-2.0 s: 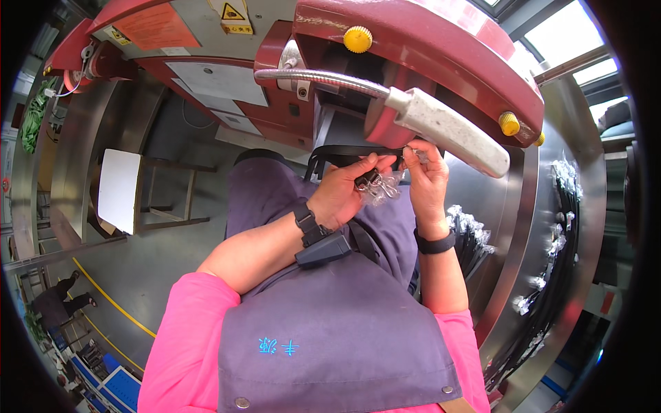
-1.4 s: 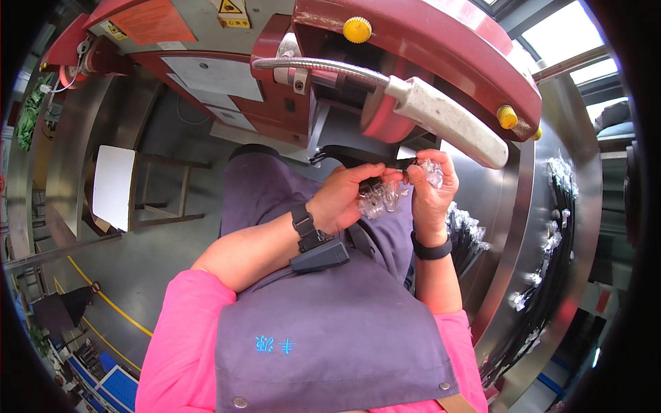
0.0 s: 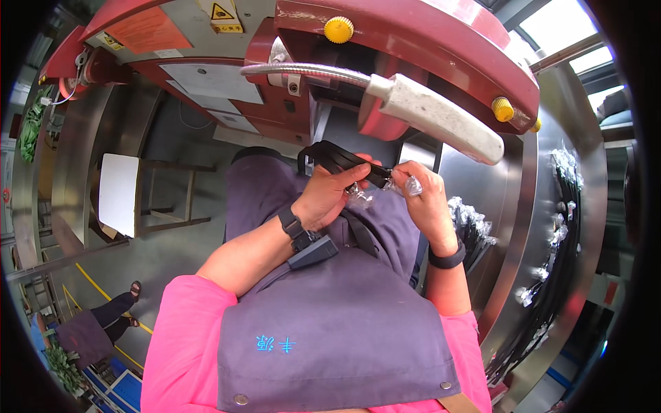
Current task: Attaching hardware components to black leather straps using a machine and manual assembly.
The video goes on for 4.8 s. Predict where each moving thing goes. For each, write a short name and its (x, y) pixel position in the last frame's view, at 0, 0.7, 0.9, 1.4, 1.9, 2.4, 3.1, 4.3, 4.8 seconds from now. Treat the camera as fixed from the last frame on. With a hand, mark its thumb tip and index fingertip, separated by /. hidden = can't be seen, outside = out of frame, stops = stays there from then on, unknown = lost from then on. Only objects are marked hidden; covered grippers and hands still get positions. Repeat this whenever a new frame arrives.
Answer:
left hand: (365, 168)/(369, 157) (358, 168)/(362, 159) (359, 162)/(363, 156) (367, 155)/(374, 155) (364, 151)/(375, 151) (369, 147)/(377, 149) (362, 148)/(372, 148) stops
right hand: (396, 173)/(401, 172) (399, 175)/(411, 172) (395, 173)/(400, 165) (406, 154)/(406, 148) (404, 141)/(404, 140) stops

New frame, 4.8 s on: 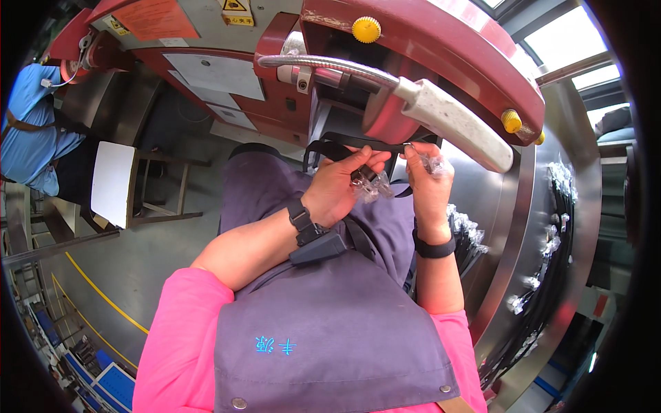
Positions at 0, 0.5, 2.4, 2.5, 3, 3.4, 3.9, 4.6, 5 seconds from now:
bunch of black leather straps with plastic-wrapped metal clasps: (349, 154) (354, 161) (353, 155) (351, 155) (350, 154) (352, 154) (360, 172) (350, 173) (344, 167)
left hand: (365, 147)/(368, 150) (370, 161)/(380, 162) (375, 153)/(386, 156) (372, 155)/(382, 154) (369, 151)/(379, 150) (375, 152)/(386, 155) (371, 164)/(374, 179) (364, 160)/(378, 169) (360, 161)/(373, 165)
right hand: (409, 147)/(409, 146) (396, 191)/(395, 177) (414, 153)/(413, 149) (410, 154)/(410, 150) (407, 148)/(407, 144) (419, 156)/(419, 149) (410, 161)/(418, 161) (443, 164)/(427, 170) (384, 192)/(387, 186)

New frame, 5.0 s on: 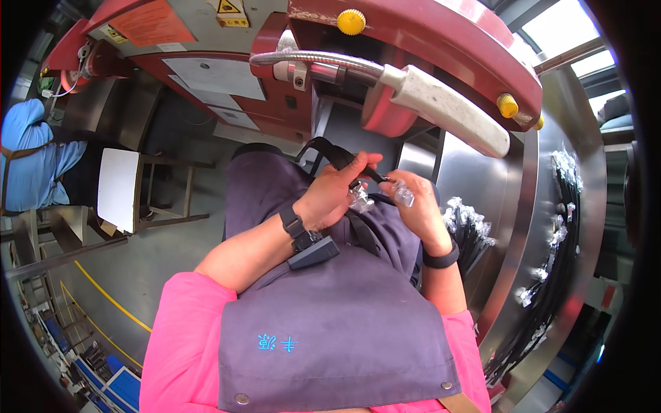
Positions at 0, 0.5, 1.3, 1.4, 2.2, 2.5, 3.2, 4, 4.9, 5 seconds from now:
bunch of black leather straps with plastic-wrapped metal clasps: (345, 162) (350, 151) (355, 147) (353, 147) (354, 147) (351, 146) (356, 157) (351, 148) stops
left hand: (360, 156)/(374, 160) (368, 151)/(377, 148) (369, 146)/(382, 151) (369, 145)/(382, 151) (371, 145)/(385, 150) (370, 143)/(382, 148) (373, 157)/(387, 162) (371, 148)/(383, 151) stops
right hand: (386, 186)/(389, 180) (402, 162)/(405, 157) (407, 137)/(404, 138) (407, 136)/(404, 137) (410, 142)/(406, 140) (409, 138)/(406, 137) (396, 185)/(389, 173) (409, 142)/(408, 142) (415, 140)/(413, 137) (415, 145)/(412, 141)

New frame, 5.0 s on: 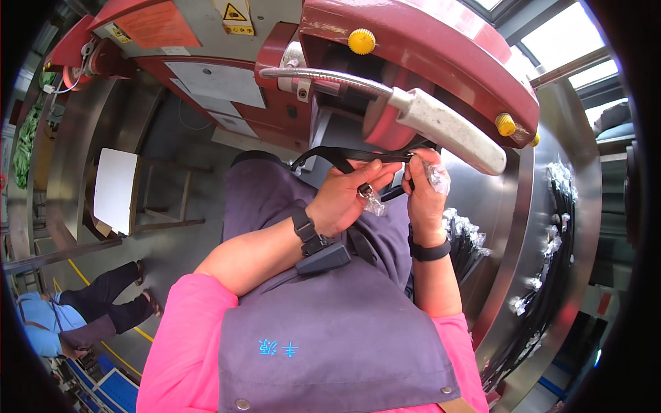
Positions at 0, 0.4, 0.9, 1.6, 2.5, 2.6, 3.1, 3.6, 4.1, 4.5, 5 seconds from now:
bunch of black leather straps with plastic-wrapped metal clasps: (351, 156) (352, 156) (350, 156) (350, 161) (332, 169) (331, 169) (332, 165) (338, 174) (367, 211) (338, 197) (339, 171)
left hand: (376, 160)/(386, 165) (371, 158)/(381, 161) (371, 156)/(381, 159) (367, 159)/(379, 161) (362, 182)/(369, 175) (362, 181)/(369, 174) (355, 177)/(359, 162) (358, 174)/(363, 176) (387, 189)/(388, 199) (337, 161)/(349, 177) (353, 174)/(356, 169)
right hand: (414, 157)/(411, 153) (406, 154)/(406, 151) (409, 151)/(407, 149) (406, 184)/(415, 174) (392, 198)/(399, 189) (392, 197)/(401, 190) (390, 187)/(386, 201) (396, 200)/(396, 182) (376, 196)/(383, 200) (406, 181)/(406, 187) (360, 193)/(365, 184)

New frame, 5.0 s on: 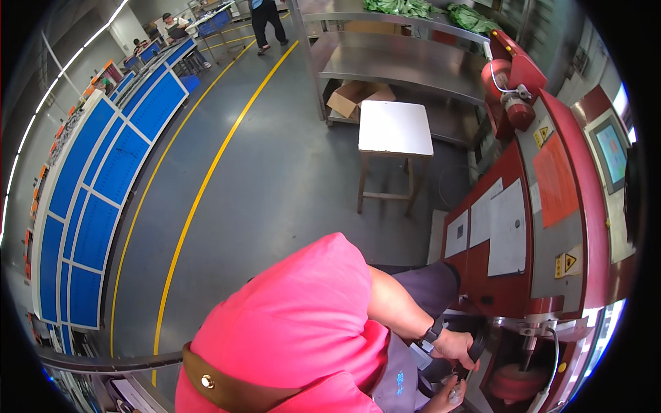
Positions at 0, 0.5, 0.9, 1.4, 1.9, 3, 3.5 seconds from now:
bunch of black leather straps with plastic-wrapped metal clasps: (470, 356) (472, 351) (474, 368) (482, 362) stops
left hand: (473, 367)/(475, 367) (473, 366)/(475, 369) (473, 376)/(475, 377) (484, 373)/(481, 377) stops
right hand: (454, 374)/(457, 375) (459, 387)/(462, 385) (468, 398)/(470, 397) (484, 392)/(484, 391) stops

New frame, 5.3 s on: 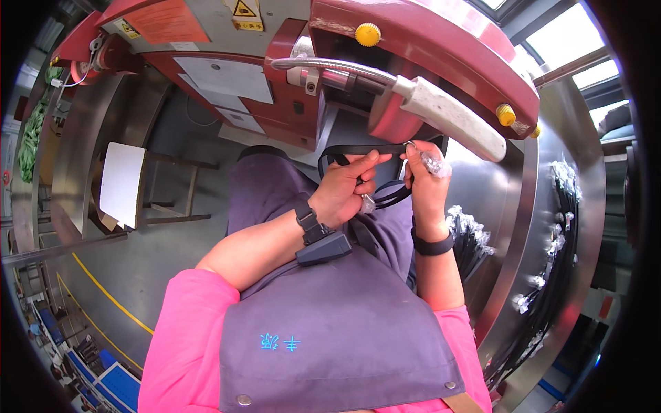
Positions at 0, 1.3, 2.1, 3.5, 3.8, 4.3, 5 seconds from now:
bunch of black leather straps with plastic-wrapped metal clasps: (359, 151) (360, 149) (360, 148) (368, 176) (362, 159) (368, 157) (367, 149)
right hand: (411, 146)/(410, 146) (415, 148)/(414, 144) (410, 148)/(410, 146) (416, 172)/(414, 164) (390, 177)/(392, 165) (409, 161)/(408, 160) (410, 146)/(408, 144)

